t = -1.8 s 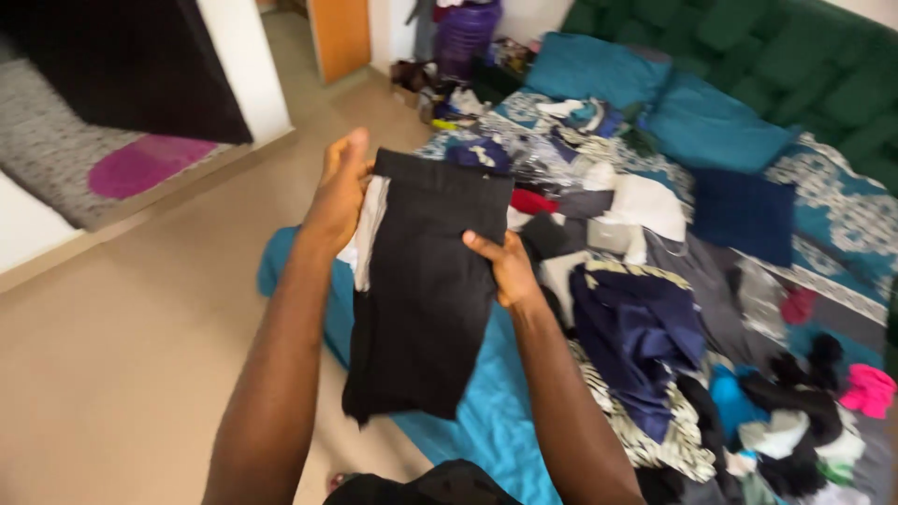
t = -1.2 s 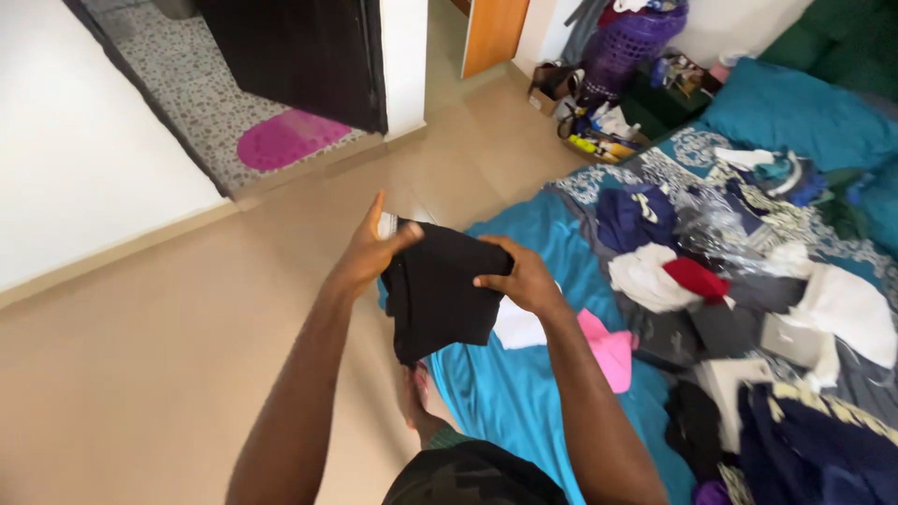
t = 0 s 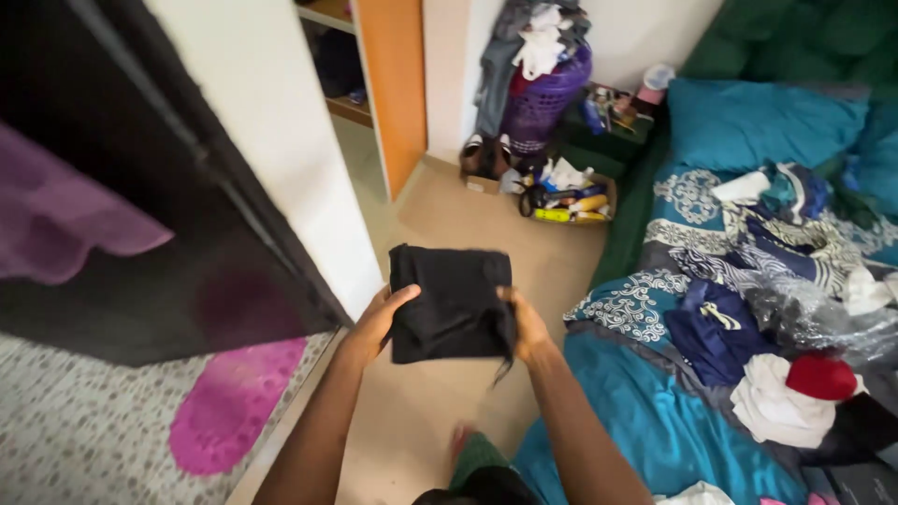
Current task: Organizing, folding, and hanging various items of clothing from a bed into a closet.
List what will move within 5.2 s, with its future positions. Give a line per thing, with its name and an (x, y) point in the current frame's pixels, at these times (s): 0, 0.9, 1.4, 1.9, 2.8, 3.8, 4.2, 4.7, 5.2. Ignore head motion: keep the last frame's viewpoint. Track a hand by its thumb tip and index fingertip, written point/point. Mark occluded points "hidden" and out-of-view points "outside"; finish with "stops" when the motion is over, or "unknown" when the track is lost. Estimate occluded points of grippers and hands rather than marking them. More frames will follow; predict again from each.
black shorts: (449, 304) (387, 53) (302, 43) (260, 38) outside outside outside outside outside
left hand: (411, 285)/(412, 273) (336, 49)/(345, 50) (265, 65)/(273, 44) (224, 40)/(237, 46) (260, 6)/(260, 7) outside outside outside outside
right hand: (496, 298)/(483, 297) (408, 43)/(402, 54) (322, 38)/(317, 43) (278, 32)/(275, 42) outside outside outside outside outside

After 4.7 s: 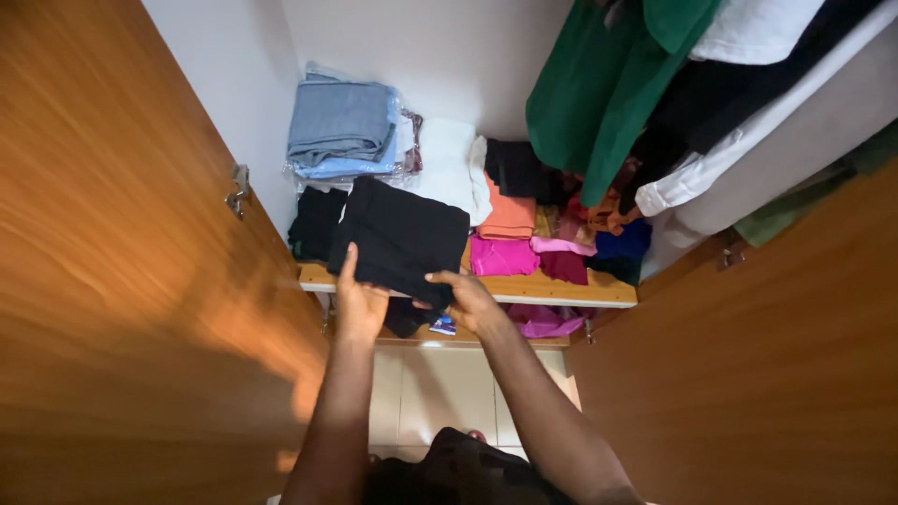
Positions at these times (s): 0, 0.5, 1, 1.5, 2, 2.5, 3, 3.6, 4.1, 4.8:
black shorts: (400, 241) (399, 263) (413, 277) (391, 271) (414, 319) (417, 343) (402, 327) (452, 252) (514, 157) (513, 170)
left hand: (347, 248)/(366, 234) (338, 280)/(349, 262) (380, 286)/(385, 277) (384, 298)/(375, 276) (367, 317)/(375, 316) (376, 322)/(386, 320) (357, 308)/(353, 301) (404, 289)/(410, 288) (436, 242)/(435, 247) (486, 225)/(503, 223)
right hand: (428, 275)/(424, 262) (435, 267)/(423, 268) (442, 279)/(441, 259) (434, 271)/(421, 268) (430, 311)/(425, 299) (437, 307)/(431, 309) (426, 334)/(423, 321) (470, 259)/(467, 256) (519, 177)/(508, 180) (539, 235)/(513, 226)

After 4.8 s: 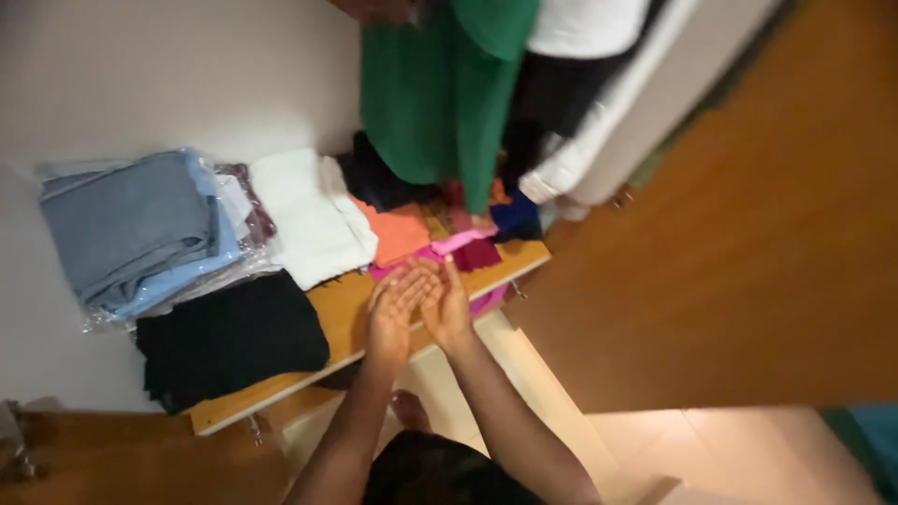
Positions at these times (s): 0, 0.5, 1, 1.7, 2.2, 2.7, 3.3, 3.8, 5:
left hand: (391, 280)/(407, 266) (563, 375)/(588, 371) (806, 449)/(827, 459) outside outside outside outside outside outside
right hand: (450, 260)/(419, 261) (664, 394)/(625, 380) outside/(861, 481) outside outside outside outside outside outside

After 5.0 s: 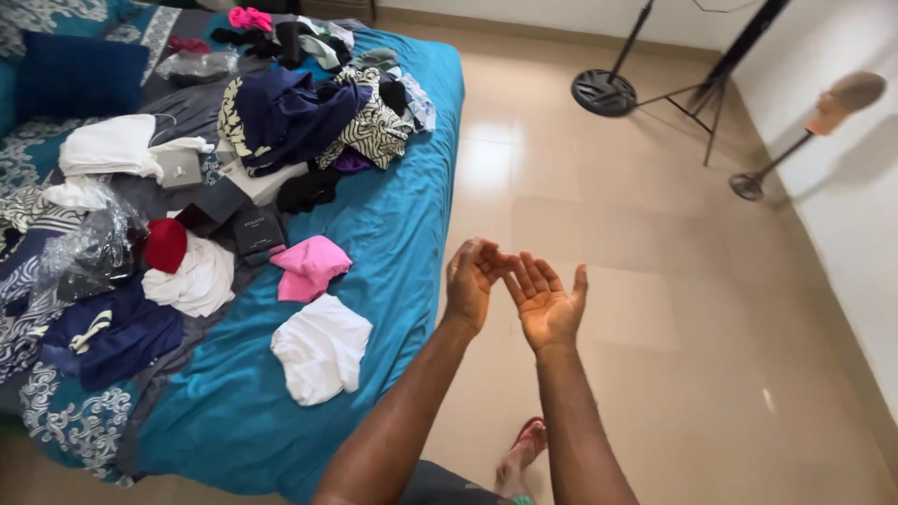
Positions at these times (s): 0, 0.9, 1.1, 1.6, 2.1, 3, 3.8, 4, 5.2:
bright blue top: hidden (306, 76) (306, 76) (306, 76) (306, 76) (306, 76) (297, 95) (312, 73) outside
left hand: (473, 242)/(490, 249) (500, 70)/(516, 67) (493, 23)/(508, 21) outside outside (367, 40)/(365, 36) (327, 46)/(326, 45) (335, 50)/(334, 56) outside/(350, 2)
right hand: (584, 266)/(540, 264) (587, 44)/(549, 58) (576, 4)/(540, 18) outside outside (315, 65)/(312, 73) (313, 101)/(305, 95) (320, 77)/(321, 72) outside

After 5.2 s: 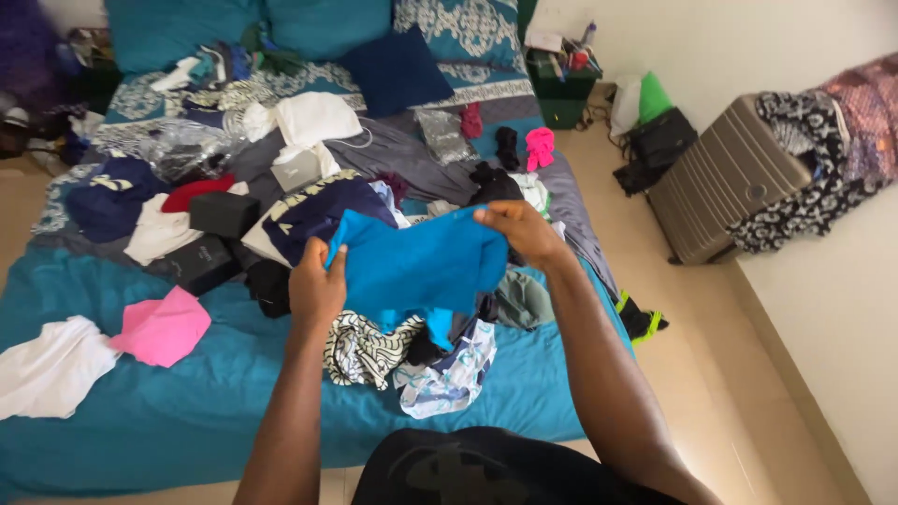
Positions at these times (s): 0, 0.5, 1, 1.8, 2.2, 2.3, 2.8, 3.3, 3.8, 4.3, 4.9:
bright blue top: (417, 267) (444, 269) (433, 289) (398, 286) (383, 243) (396, 237) (402, 197) (371, 304) (408, 275) (438, 289) (368, 333)
left hand: (345, 249)/(327, 257) (397, 266)/(393, 258) (437, 479)/(426, 478) (379, 249)/(371, 242) (354, 286)/(346, 257) (320, 306)/(310, 279) (358, 334)/(351, 310) (269, 347)/(250, 336) (296, 341)/(293, 315) (367, 284)/(374, 254) (327, 281)/(336, 254)
right hand: (474, 224)/(487, 237) (473, 204)/(462, 200) (438, 228)/(430, 224) (410, 222)/(392, 190) (471, 78)/(459, 67) (517, 46)/(507, 39) (490, 202)/(481, 195) (387, 308)/(374, 273) (420, 259)/(396, 237) (498, 212)/(464, 211) (418, 250)/(410, 250)

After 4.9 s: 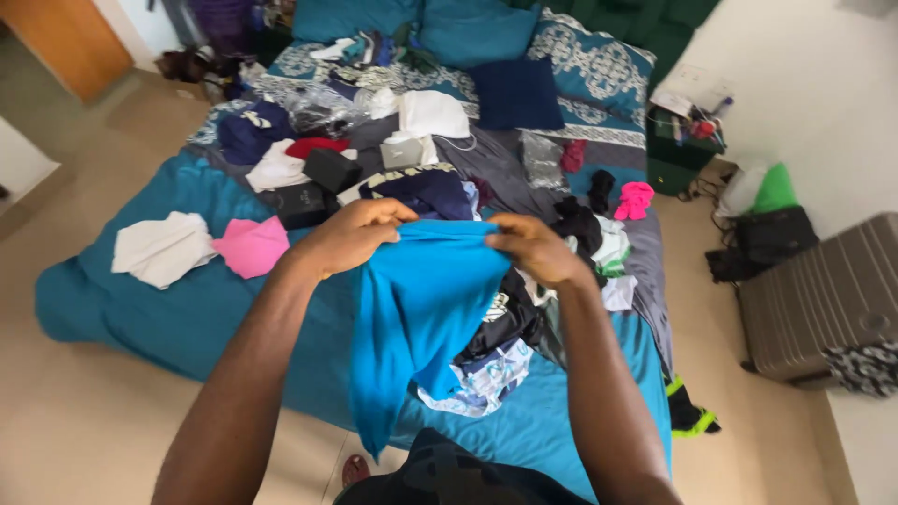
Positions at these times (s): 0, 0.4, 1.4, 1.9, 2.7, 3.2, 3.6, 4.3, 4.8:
bright blue top: (421, 302) (425, 301) (433, 259) (413, 244) (426, 253) (325, 281) (99, 313) outside outside
left hand: (404, 241)/(419, 222) (406, 193)/(401, 169) (401, 178)/(385, 194) (405, 160)/(408, 144) (387, 285)/(383, 240) (271, 302)/(277, 287) (48, 388)/(21, 379) outside outside
right hand: (490, 244)/(482, 243) (428, 218)/(457, 186) (494, 143)/(503, 143) (419, 186)/(437, 140) (447, 152)/(436, 159) (293, 166)/(300, 181) (62, 170)/(68, 185) outside outside

